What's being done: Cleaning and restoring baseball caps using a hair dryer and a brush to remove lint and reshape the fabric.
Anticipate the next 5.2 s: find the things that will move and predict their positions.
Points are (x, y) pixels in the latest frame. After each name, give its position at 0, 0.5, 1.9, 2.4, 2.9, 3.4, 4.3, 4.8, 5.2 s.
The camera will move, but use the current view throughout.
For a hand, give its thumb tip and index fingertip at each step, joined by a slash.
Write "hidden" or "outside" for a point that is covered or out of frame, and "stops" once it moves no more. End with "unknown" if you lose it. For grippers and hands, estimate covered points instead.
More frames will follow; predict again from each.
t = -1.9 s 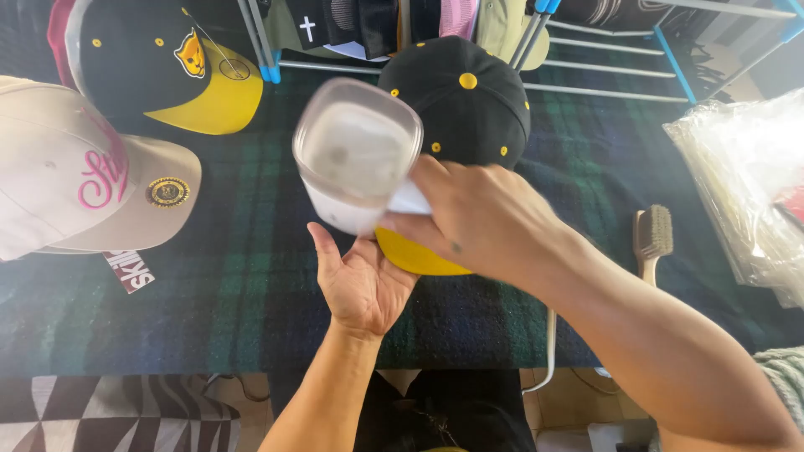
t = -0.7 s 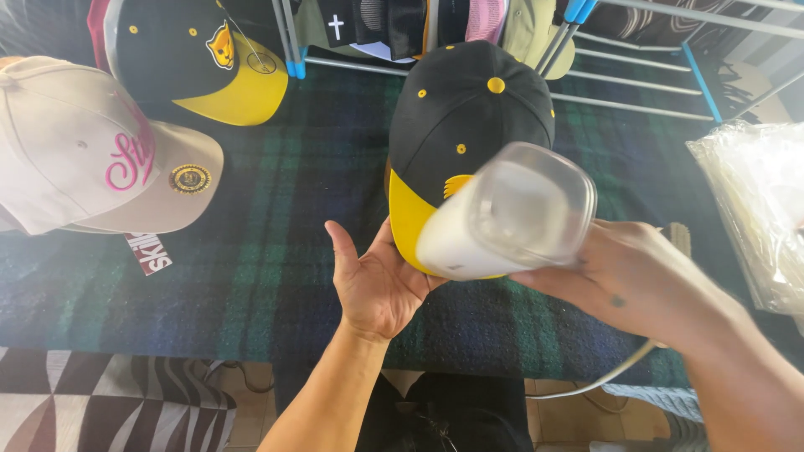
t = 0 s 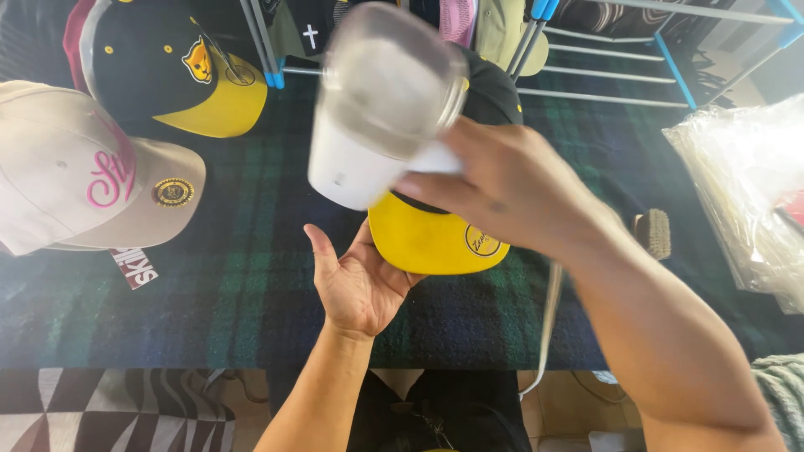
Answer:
white handheld hair dryer: (381, 113) (583, 177) (500, 208) (403, 256) (501, 261) (515, 287) (518, 255) (624, 122) (587, 222)
black and yellow cap with hawk logo: (446, 188) (442, 161) (409, 163) (443, 148) (444, 151) (447, 154) (448, 150) (451, 162) (450, 158)
left hand: (304, 229)/(393, 195) (309, 227)/(397, 193) (310, 228)/(391, 192) (312, 224)/(394, 199) (312, 223)/(398, 191) (313, 223)/(400, 192) (320, 219)/(403, 192) stops
right hand: (408, 182)/(394, 127) (594, 227)/(612, 247) (555, 251)/(580, 194) (486, 255)/(457, 245) (543, 249)/(551, 244) (576, 258)/(561, 253) (572, 254)/(569, 234) (593, 174)/(609, 139) (577, 228)/(590, 209)

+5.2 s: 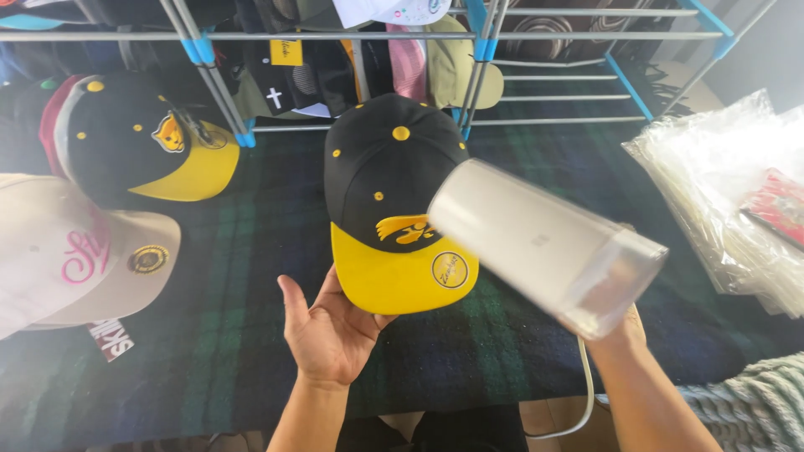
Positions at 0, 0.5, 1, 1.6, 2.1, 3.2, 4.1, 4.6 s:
white handheld hair dryer: (543, 249) (565, 226) (555, 159) (532, 222) (293, 316) (535, 222) (563, 216) (522, 146)
left hand: (279, 276)/(360, 242) (281, 277)/(359, 244) (281, 279)/(359, 246) (281, 277)/(357, 245) (275, 284)/(353, 250) (309, 268)/(352, 244) stops
right hand: (534, 255)/(543, 235) (568, 243)/(573, 241) (530, 203)/(532, 194) (524, 262)/(530, 264) (407, 316)/(421, 278) (541, 283)/(565, 235) (539, 260)/(539, 257) (513, 174)/(514, 197)

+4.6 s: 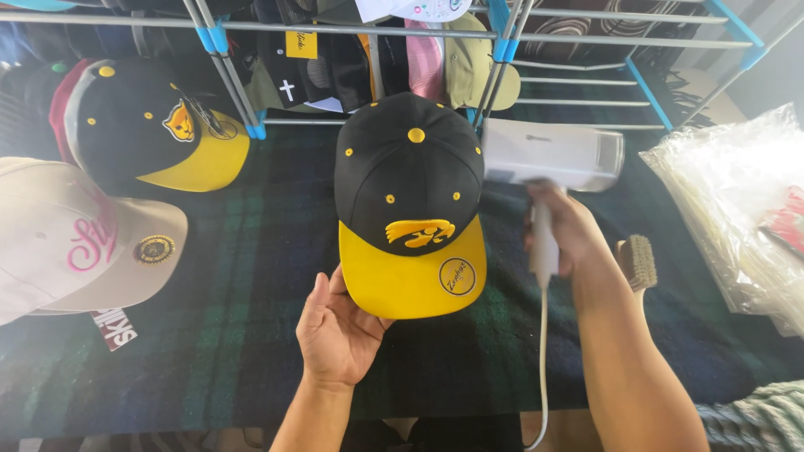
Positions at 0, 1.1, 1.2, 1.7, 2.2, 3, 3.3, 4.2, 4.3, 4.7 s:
white handheld hair dryer: (550, 161) (570, 194) (564, 199) (536, 211) stops
black and yellow cap with hawk logo: (410, 207) (410, 209) (410, 214) (412, 200) (419, 145) (406, 303) (399, 305) (408, 389) (413, 389) (415, 408)
left hand: (320, 271)/(363, 250) (326, 263)/(338, 255) (325, 259)/(337, 251) (332, 237)/(342, 228) (316, 211)/(319, 188) (327, 332)/(262, 262) (314, 370)/(296, 330) (317, 422)/(371, 382) (314, 417)/(374, 383) outside/(355, 423)
right hand: (531, 182)/(529, 206) (566, 210)/(585, 230) (584, 195)/(602, 205) (478, 227)/(470, 212) (517, 198)/(512, 172) (486, 313)/(513, 232) (496, 326)/(499, 275) (521, 403)/(426, 386) (536, 404)/(424, 358) (521, 423)/(459, 419)

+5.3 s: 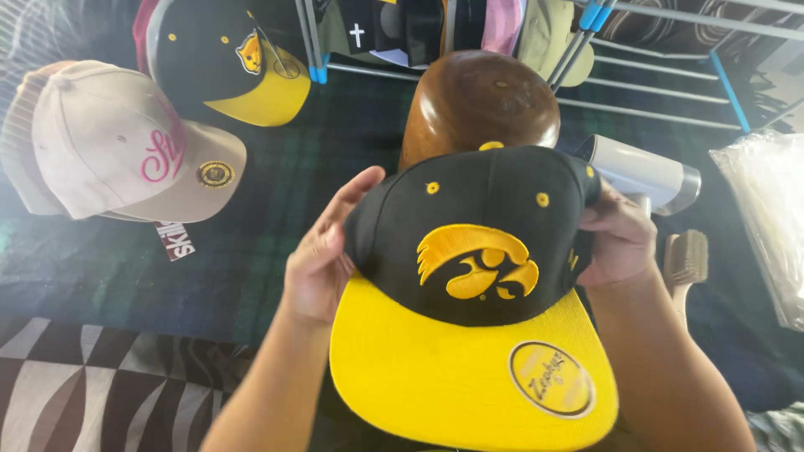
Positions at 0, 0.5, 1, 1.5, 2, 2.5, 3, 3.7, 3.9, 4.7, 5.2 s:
black and yellow cap with hawk logo: (471, 289) (433, 164) (494, 92) (466, 91) (483, 92) (358, 159) (297, 251) (122, 194) (113, 153) (114, 162) (114, 161)
left hand: (340, 227)/(376, 178) (304, 204)/(303, 183) (293, 193)/(325, 163) (357, 195)/(350, 180) (373, 200)/(356, 222) (326, 242)/(307, 203) (185, 276)/(208, 239) (2, 202)/(20, 208) (0, 154)/(27, 157) (41, 160)/(65, 160) (48, 151)/(75, 153)
right hand: (577, 214)/(557, 193) (542, 250)/(537, 164) (539, 181)/(560, 160) (535, 185)/(560, 157) (533, 174)/(585, 161) (530, 172)/(378, 166) (385, 194)/(344, 196) (275, 183)/(271, 153) (245, 153)/(252, 133) (204, 130)/(166, 69) (171, 84)/(85, 50)

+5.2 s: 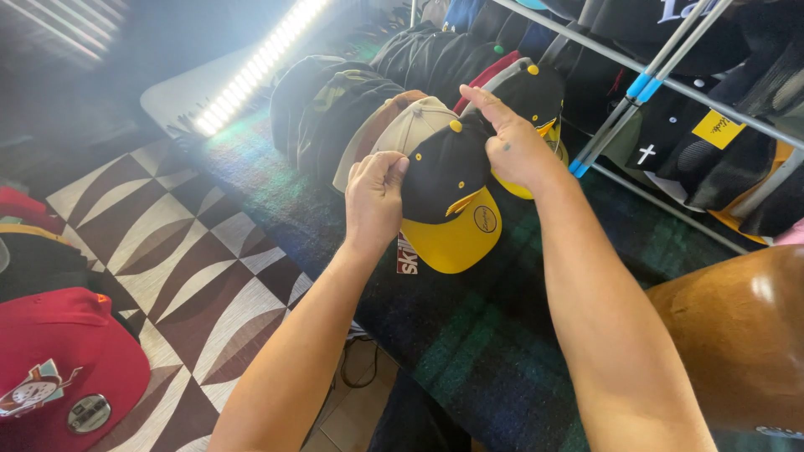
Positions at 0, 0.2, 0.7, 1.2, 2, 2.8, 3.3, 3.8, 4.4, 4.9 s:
black and yellow cap with hawk logo: (450, 195) (449, 191) (442, 184) (443, 192) (443, 187) (436, 193) (620, 220) stops
left hand: (401, 160)/(411, 167) (403, 160)/(411, 166) (378, 168)/(386, 175) (400, 158)/(396, 155) (426, 208)/(412, 164) (409, 220)/(383, 205) (303, 288)/(301, 279) outside (9, 370)/outside outside
right hand: (503, 145)/(463, 99) (501, 139)/(462, 123) (500, 111)/(488, 107) (472, 142)/(468, 131) (473, 171)/(460, 168) (450, 266)/(462, 216) (350, 274)/(353, 258) (145, 365)/(122, 323) (41, 371)/(26, 306) (47, 339)/(53, 324)

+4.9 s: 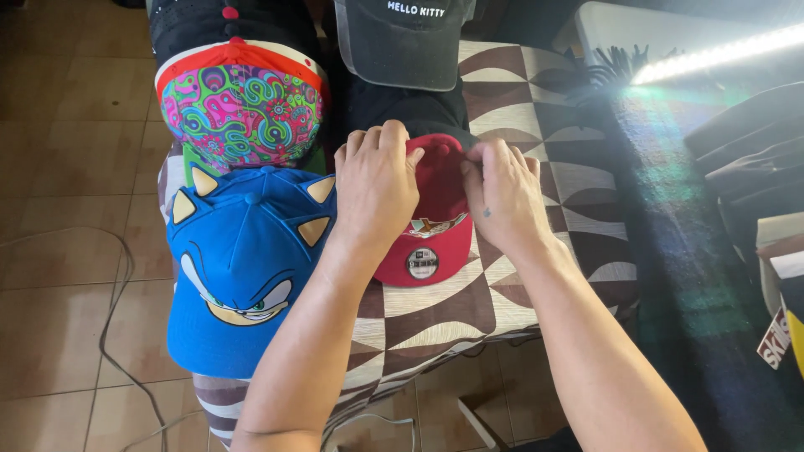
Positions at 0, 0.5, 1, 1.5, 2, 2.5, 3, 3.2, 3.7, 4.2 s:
red cap with duck mask logo: (430, 207) (550, 250) outside outside outside outside outside outside outside outside
left hand: (418, 152)/(406, 149) (567, 200)/(549, 187) outside outside outside outside outside outside outside outside
right hand: (462, 167)/(473, 159) (589, 224)/(632, 226) outside outside outside unknown

